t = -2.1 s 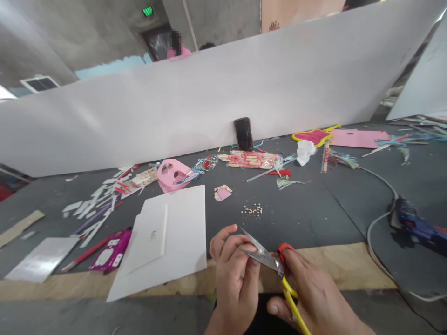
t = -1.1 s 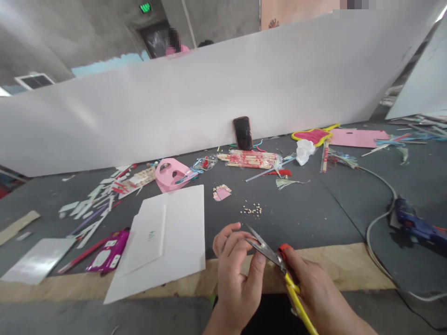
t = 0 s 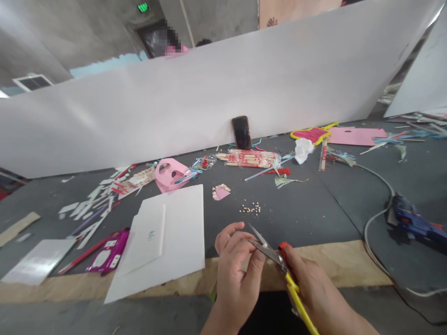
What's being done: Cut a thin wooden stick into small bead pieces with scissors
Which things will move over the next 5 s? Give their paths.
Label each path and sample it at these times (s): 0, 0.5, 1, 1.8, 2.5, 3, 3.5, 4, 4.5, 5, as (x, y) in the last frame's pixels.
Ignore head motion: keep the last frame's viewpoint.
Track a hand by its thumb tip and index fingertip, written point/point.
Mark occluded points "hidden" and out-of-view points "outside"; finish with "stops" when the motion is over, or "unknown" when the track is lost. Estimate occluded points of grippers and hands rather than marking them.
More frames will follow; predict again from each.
yellow and red handled scissors: (284, 268) (281, 269) (284, 267) (285, 267) (284, 268) (284, 267) (283, 266) (281, 263) (275, 245) (274, 243)
thin wooden stick: (259, 245) (256, 247) (260, 252) (259, 243) (261, 249) (259, 244) (260, 250) (255, 239) (253, 227) (253, 228)
left hand: (258, 248)/(264, 255) (252, 250)/(261, 254) (253, 252)/(264, 259) (257, 247)/(263, 251) (257, 249)/(265, 255) (258, 249)/(265, 252) (253, 252)/(266, 258) (255, 241)/(264, 248) (250, 228)/(258, 233) (253, 227)/(260, 238)
right hand: (289, 275)/(277, 263) (283, 273)/(278, 264) (270, 288)/(283, 265) (288, 271)/(280, 264) (278, 271)/(279, 262) (289, 272)/(281, 265) (269, 292)/(283, 265) (286, 271)/(275, 257) (267, 266)/(271, 241) (269, 258)/(270, 237)

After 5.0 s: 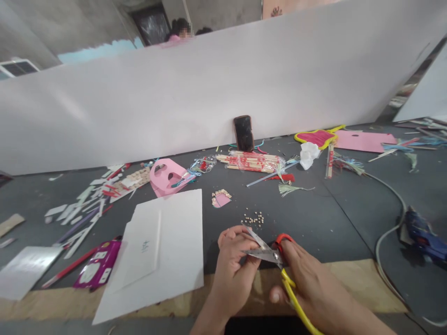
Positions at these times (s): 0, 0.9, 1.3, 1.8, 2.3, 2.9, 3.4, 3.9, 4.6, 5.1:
yellow and red handled scissors: (281, 263) (277, 252) (279, 251) (284, 256) (280, 256) (280, 254) (285, 254) (284, 255) (279, 252) (281, 249)
thin wooden stick: (258, 248) (252, 232) (254, 234) (260, 243) (256, 237) (254, 236) (258, 237) (259, 243) (254, 234) (256, 233)
left hand: (259, 248)/(267, 261) (250, 232)/(259, 239) (255, 236)/(262, 243) (263, 243)/(270, 254) (256, 239)/(263, 244) (253, 237)/(261, 243) (261, 238)/(268, 248) (260, 242)/(269, 249) (254, 234)/(262, 243) (259, 235)/(266, 245)
right hand: (275, 281)/(276, 257) (286, 266)/(275, 255) (274, 273)/(278, 252) (277, 282)/(281, 254) (284, 266)/(276, 252) (287, 264)/(275, 253) (282, 276)/(283, 252) (280, 271)/(278, 247) (290, 263)/(276, 252) (276, 271)/(279, 248)

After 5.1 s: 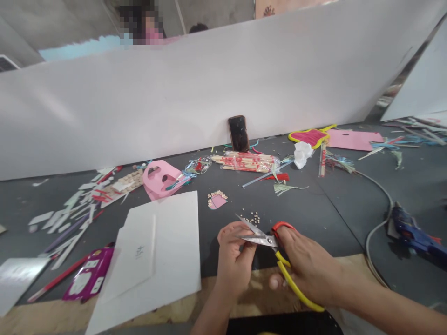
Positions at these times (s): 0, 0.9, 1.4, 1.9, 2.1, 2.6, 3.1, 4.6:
thin wooden stick: (251, 234) (254, 232) (246, 231) (246, 231) (246, 229) (250, 230) (253, 234) (230, 209)
left hand: (254, 236)/(262, 245) (254, 232)/(261, 240) (248, 228)/(254, 236) (247, 230)/(254, 239) (247, 230)/(252, 234) (250, 232)/(258, 237) (255, 233)/(263, 245) (229, 212)/(234, 215)
right hand: (272, 271)/(274, 247) (278, 254)/(277, 251) (282, 256)/(275, 253) (282, 255)/(275, 254) (275, 253)/(275, 252) (270, 275)/(272, 244) (273, 261)/(276, 255) unknown

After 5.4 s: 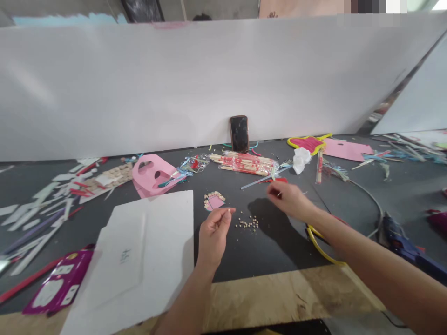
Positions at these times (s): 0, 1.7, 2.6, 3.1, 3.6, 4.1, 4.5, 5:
yellow and red handled scissors: (312, 230) hidden (279, 260) stops
thin wooden stick: (230, 210) (244, 220) (252, 234) (252, 237) (253, 233) (255, 239) stops
left hand: (230, 211)/(235, 211) (248, 224)/(250, 225) (258, 238)/(259, 240) (261, 241)/(261, 245) (260, 237)/(258, 237) (262, 242)/(264, 244) stops

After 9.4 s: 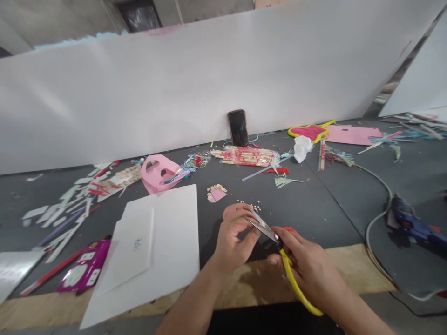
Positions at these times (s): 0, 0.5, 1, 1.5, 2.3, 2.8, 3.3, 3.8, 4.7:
right hand: (277, 251)/(270, 230) (282, 256)/(269, 227) (277, 250)/(270, 230) (286, 257)/(270, 228) (279, 252)/(269, 228) (274, 255)/(267, 228) (274, 249)/(270, 232) (282, 255)/(269, 228) (289, 257)/(271, 228)

